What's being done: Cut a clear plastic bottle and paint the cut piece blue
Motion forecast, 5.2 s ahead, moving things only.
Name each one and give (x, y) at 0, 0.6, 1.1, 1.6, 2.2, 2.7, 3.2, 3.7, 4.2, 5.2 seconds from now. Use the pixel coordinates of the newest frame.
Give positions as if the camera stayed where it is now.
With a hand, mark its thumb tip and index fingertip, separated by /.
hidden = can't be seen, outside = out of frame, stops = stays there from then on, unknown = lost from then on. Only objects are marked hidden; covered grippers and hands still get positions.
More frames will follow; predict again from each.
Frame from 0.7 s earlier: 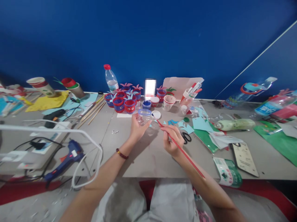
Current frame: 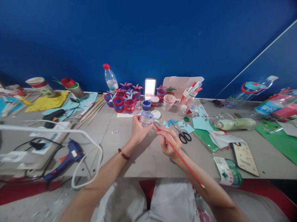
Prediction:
long red paintbrush: (177, 152) (176, 149) (180, 142) (178, 143) (180, 145) (178, 143) (180, 138) (181, 140) stops
left hand: (152, 124)/(141, 117) (152, 125)/(142, 117) (149, 120)/(137, 114) (150, 123)/(142, 116) (148, 124)/(144, 116) (148, 124)/(144, 114) (148, 121)/(140, 112) (148, 119)/(140, 112) (150, 124)/(145, 114) (150, 124)/(146, 115)
right hand: (163, 136)/(156, 133) (163, 134)/(156, 133) (167, 129)/(162, 128) (165, 131)/(160, 130) (166, 132)/(160, 128) (165, 131)/(159, 128) (167, 129)/(162, 129) stops

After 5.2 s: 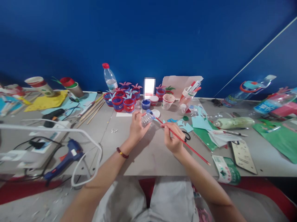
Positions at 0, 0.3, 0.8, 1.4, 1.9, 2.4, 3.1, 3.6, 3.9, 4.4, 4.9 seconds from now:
clear cut plastic bottle piece: (147, 119) (144, 116) (145, 116) (143, 114) (147, 117) (147, 118) (150, 119) (150, 119) (148, 118) (146, 114) (147, 116)
long red paintbrush: (180, 139) (179, 132) (179, 134) (178, 135) (179, 135) (180, 136) (184, 139) (183, 139) (184, 139) stops
left hand: (149, 123)/(145, 114) (147, 121)/(141, 113) (149, 121)/(139, 111) (143, 114)/(138, 109) (149, 122)/(145, 112) (149, 123)/(145, 113) (148, 124)/(149, 116) (149, 124)/(150, 116) (148, 123)/(147, 114) (149, 120)/(142, 108) (149, 120)/(144, 109)

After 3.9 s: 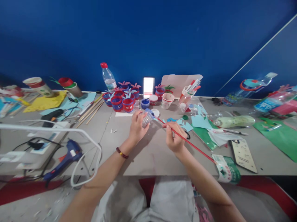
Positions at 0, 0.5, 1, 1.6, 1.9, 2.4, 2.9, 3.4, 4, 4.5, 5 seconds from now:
left hand: (147, 122)/(147, 114) (148, 120)/(141, 108) (148, 120)/(143, 109) (148, 123)/(148, 114) (148, 124)/(150, 115) (148, 124)/(150, 115) (148, 122)/(148, 113) (146, 120)/(143, 109) (145, 122)/(148, 113) (145, 123)/(150, 115) (146, 123)/(150, 115)

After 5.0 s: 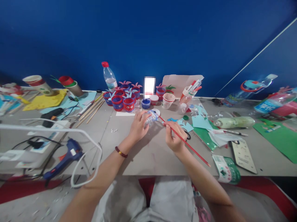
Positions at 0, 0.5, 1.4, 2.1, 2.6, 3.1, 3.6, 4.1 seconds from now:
left hand: (147, 123)/(151, 115) (146, 122)/(149, 113) (149, 122)/(150, 116) (150, 125)/(153, 121) (151, 125)/(153, 121) (148, 122)/(148, 116) (148, 118)/(143, 111) (147, 121)/(143, 112)
right hand: (169, 126)/(163, 125) (169, 129)/(163, 129) (169, 127)/(165, 128) (170, 126)/(165, 126) (171, 127)/(165, 128) (170, 128)/(165, 131) stops

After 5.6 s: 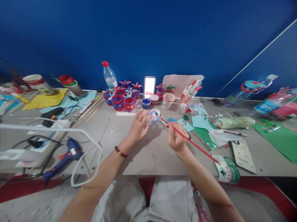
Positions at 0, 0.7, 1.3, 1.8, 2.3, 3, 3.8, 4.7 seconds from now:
clear cut plastic bottle piece: (152, 117) (149, 115) (147, 115) (148, 117) (151, 119) (148, 116) (144, 113) (143, 114)
left hand: (145, 123)/(152, 117) (147, 121)/(147, 112) (148, 118)/(143, 110) (150, 123)/(147, 113) (151, 126)/(151, 116) (150, 122)/(147, 112) (139, 110)/(143, 113) (138, 109)/(143, 112)
right hand: (172, 126)/(166, 127) (169, 128)/(164, 131) (169, 127)/(165, 130) (171, 126)/(166, 129) (172, 125)/(166, 125) (170, 127)/(165, 130) (171, 126)/(166, 127) (172, 124)/(166, 121)

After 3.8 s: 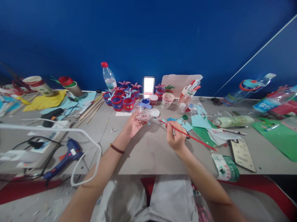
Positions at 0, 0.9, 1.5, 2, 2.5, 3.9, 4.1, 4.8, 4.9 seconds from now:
long red paintbrush: (187, 134) (182, 134) (179, 142) (175, 140) (175, 143) (173, 143) (173, 143) (169, 143) (169, 143)
left hand: (138, 110)/(143, 113) (137, 109)/(142, 112) (140, 112)/(143, 113) (143, 113)/(141, 113) stops
right hand: (170, 125)/(165, 127) (171, 123)/(166, 121) (168, 131)/(163, 128) (164, 130)/(159, 127) (164, 131)/(158, 129) (162, 132)/(156, 128) stops

